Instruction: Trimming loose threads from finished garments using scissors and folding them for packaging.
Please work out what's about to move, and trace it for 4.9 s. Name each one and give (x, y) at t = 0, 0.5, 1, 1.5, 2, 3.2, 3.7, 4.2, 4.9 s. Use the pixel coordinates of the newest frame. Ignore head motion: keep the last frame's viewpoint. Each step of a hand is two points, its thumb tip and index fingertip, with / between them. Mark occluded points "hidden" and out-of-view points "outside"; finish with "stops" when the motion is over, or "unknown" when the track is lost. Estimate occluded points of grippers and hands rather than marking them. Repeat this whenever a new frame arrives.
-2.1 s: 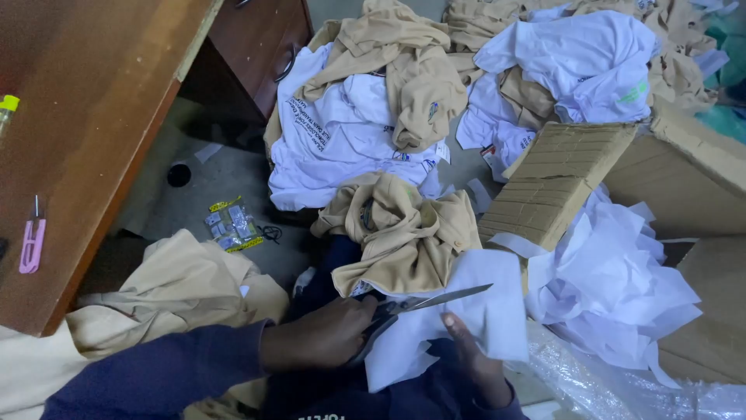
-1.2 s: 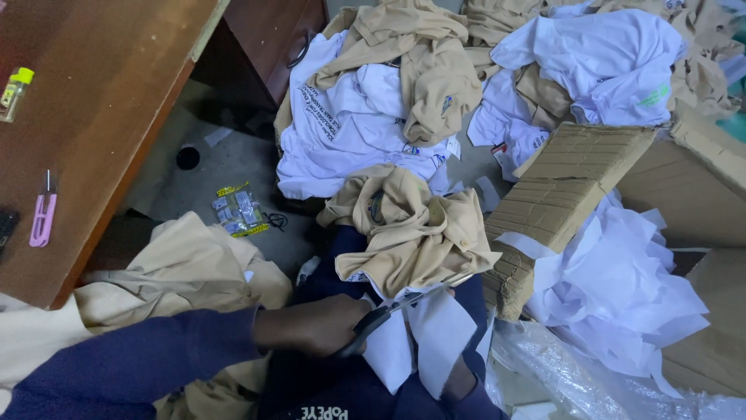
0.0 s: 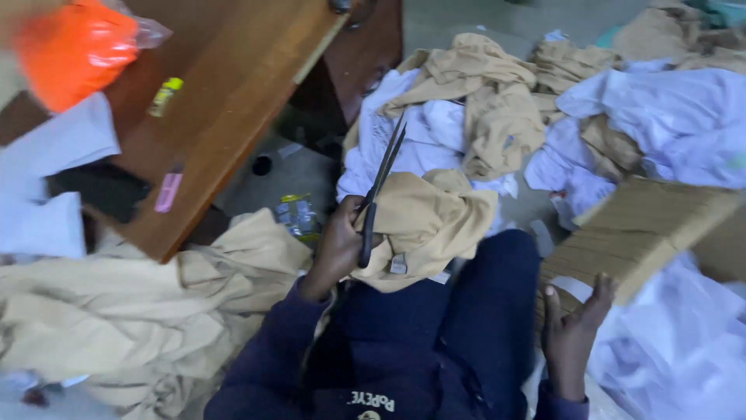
large scissors with black and pink handles: (373, 196) outside (143, 156) (229, 118) (225, 67) (219, 99) stops
beige shirt with embroidered text: (422, 228) (204, 264) outside outside outside hidden hidden hidden hidden
pink thread snips: (169, 189) (169, 189) (169, 189) (169, 189) (169, 189) (384, 200) (372, 223) (343, 277) (412, 322)
beige shirt with blue oval logo: (495, 111) (495, 111) (495, 111) (495, 111) (495, 111) (495, 111) (511, 125) (467, 250) (426, 281)
left hand: (380, 241)/(370, 208) outside outside (232, 152)/(221, 142) (226, 98)/(215, 82) (390, 207)/(394, 203) (494, 169)/(493, 170) (385, 293)/(381, 300) (430, 329)/(432, 333)
right hand: (552, 297)/(604, 284) (460, 257)/(476, 233) (451, 248)/(460, 227) (434, 269)/(441, 249) (437, 278)/(445, 259) (434, 289)/(442, 284) (444, 288)/(453, 282) (495, 274)/(492, 238) (460, 341)/(469, 317)

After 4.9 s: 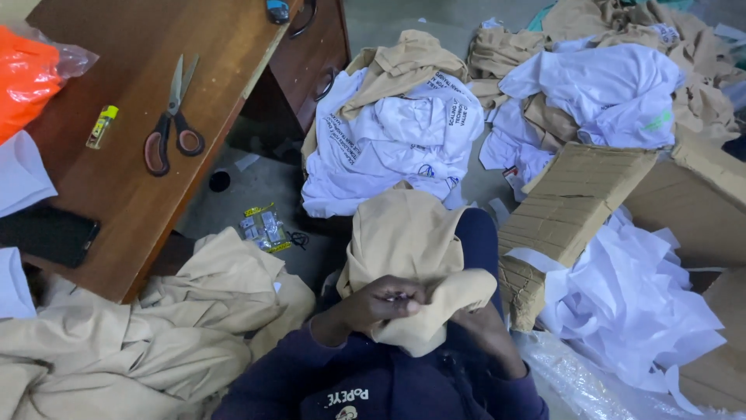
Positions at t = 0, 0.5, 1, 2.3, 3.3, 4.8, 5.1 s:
pink thread snips: (400, 300) (403, 296) (432, 311) (446, 335) (442, 336) (442, 328) (445, 336)
beige shirt with blue oval logo: (408, 262) (409, 271) (428, 264) stops
left hand: (417, 304)/(419, 307) (403, 295)/(408, 285) (427, 328)/(439, 296) (436, 348)/(449, 327) (427, 348)/(442, 327) (432, 343)/(444, 320) (437, 350)/(450, 325)
right hand: (447, 314)/(453, 292) (467, 327)/(447, 310) (496, 320)/(471, 302) (505, 313)/(482, 311) (501, 311)/(477, 305) (489, 313)/(469, 306) (496, 316)/(474, 309)

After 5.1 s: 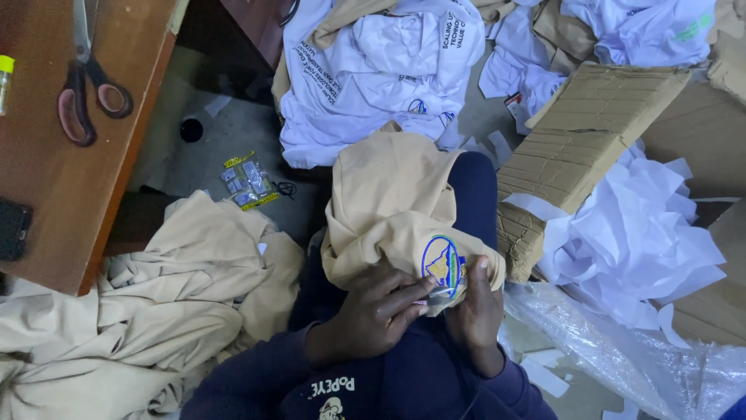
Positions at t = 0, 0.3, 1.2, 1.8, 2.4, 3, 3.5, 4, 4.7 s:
pink thread snips: (425, 300) (426, 298) (425, 293) (415, 285) (417, 287) (415, 282) (413, 282) (411, 287) (412, 279)
beige shirt with blue oval logo: (400, 219) (399, 218) (396, 216) (391, 221) (390, 225) stops
left hand: (420, 308)/(434, 282) (421, 306)/(435, 282) (417, 301)/(429, 278) (409, 296)/(422, 265) (410, 295)/(423, 266) (409, 291)/(422, 263) (404, 290)/(418, 265) (406, 295)/(419, 268) (402, 288)/(413, 265)
right hand: (487, 264)/(463, 257) (476, 265)/(459, 257) (481, 262)/(459, 248) (461, 278)/(444, 262) (465, 282)/(445, 265) (464, 278)/(448, 257) (464, 281)/(450, 258) (459, 285)/(446, 260) (458, 282)/(439, 268)

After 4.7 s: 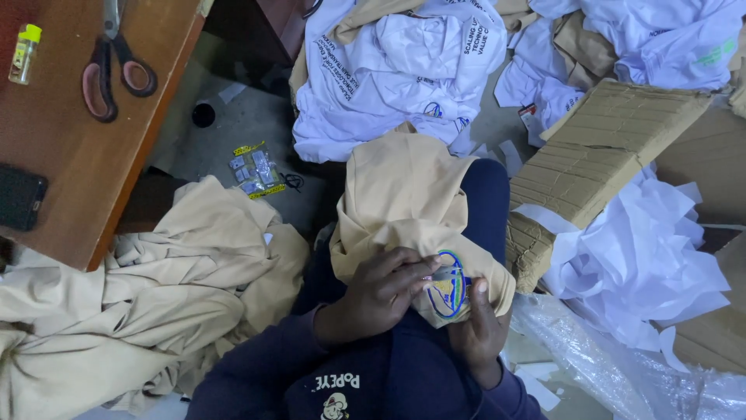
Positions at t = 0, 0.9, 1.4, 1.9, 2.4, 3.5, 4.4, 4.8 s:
pink thread snips: (435, 275) (431, 277) (432, 277) (434, 279) (433, 275) (433, 266) (451, 272) (462, 285)
beige shirt with blue oval logo: (411, 219) (413, 220) (410, 219) (409, 218) (409, 216) (410, 214) (424, 213) (429, 214)
left hand: (424, 283)/(438, 261) (424, 284)/(439, 263) (425, 284)/(440, 261) (428, 286)/(444, 262) (427, 284)/(442, 261) (427, 278)/(441, 253) (444, 289)/(458, 246) (451, 293)/(465, 262)
right hand: (480, 282)/(461, 266) (484, 283)/(465, 260) (483, 280)/(463, 261) (480, 279)/(462, 257) (485, 279)/(465, 261) (492, 278)/(464, 266) (522, 255)/(488, 254) (510, 255)/(496, 248)

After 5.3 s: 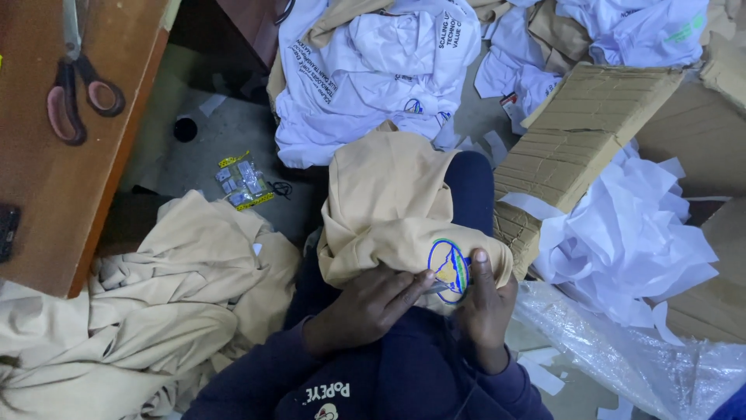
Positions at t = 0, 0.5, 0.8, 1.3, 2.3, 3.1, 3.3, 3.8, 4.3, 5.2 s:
left hand: (416, 296)/(429, 269) (420, 295)/(434, 268) (423, 296)/(437, 269) (426, 298)/(436, 269) (423, 305)/(431, 264) (434, 303)/(440, 275) (430, 303)/(439, 276) (425, 305)/(429, 268) (422, 300)/(429, 272) (428, 304)/(432, 276)
right hand: (483, 256)/(468, 248) (479, 259)/(466, 253) (484, 259)/(463, 254) (481, 259)/(459, 252) (472, 279)/(471, 260) (481, 277)/(453, 275) (473, 281)/(456, 266) (482, 279)/(454, 262) (478, 283)/(450, 262) (485, 281)/(455, 264)

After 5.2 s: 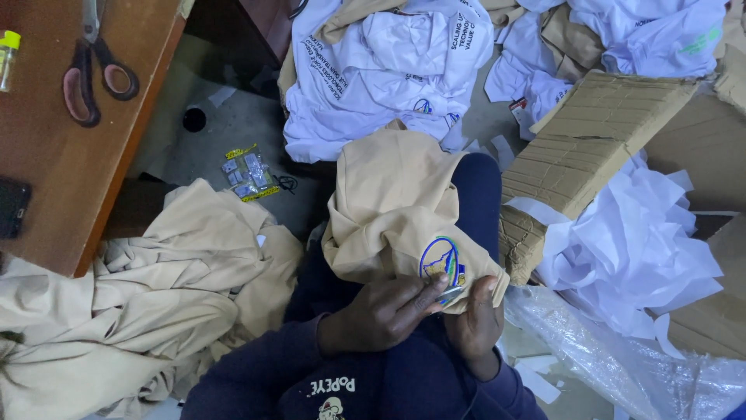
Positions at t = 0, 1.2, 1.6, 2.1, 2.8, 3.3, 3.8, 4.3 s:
pink thread snips: (444, 296) (441, 294) (427, 279) (342, 206) hidden hidden hidden hidden
beige shirt with blue oval logo: (400, 213) (399, 213) (399, 213) (410, 229) (497, 238) (495, 235) (407, 224) (414, 230)
left hand: (436, 303)/(442, 275) (433, 296)/(443, 273) (424, 287)/(429, 255) (356, 215)/(358, 189) (405, 203)/(406, 203) (381, 156)/(383, 145) (408, 301)/(418, 291) (359, 231)/(362, 223)
right hand: (493, 282)/(463, 264) (486, 276)/(458, 272) (486, 280)/(461, 275) (535, 273)/(494, 251) (693, 284)/(684, 286) (689, 265)/(683, 273) (676, 153)/(677, 150) (469, 288)/(455, 263)

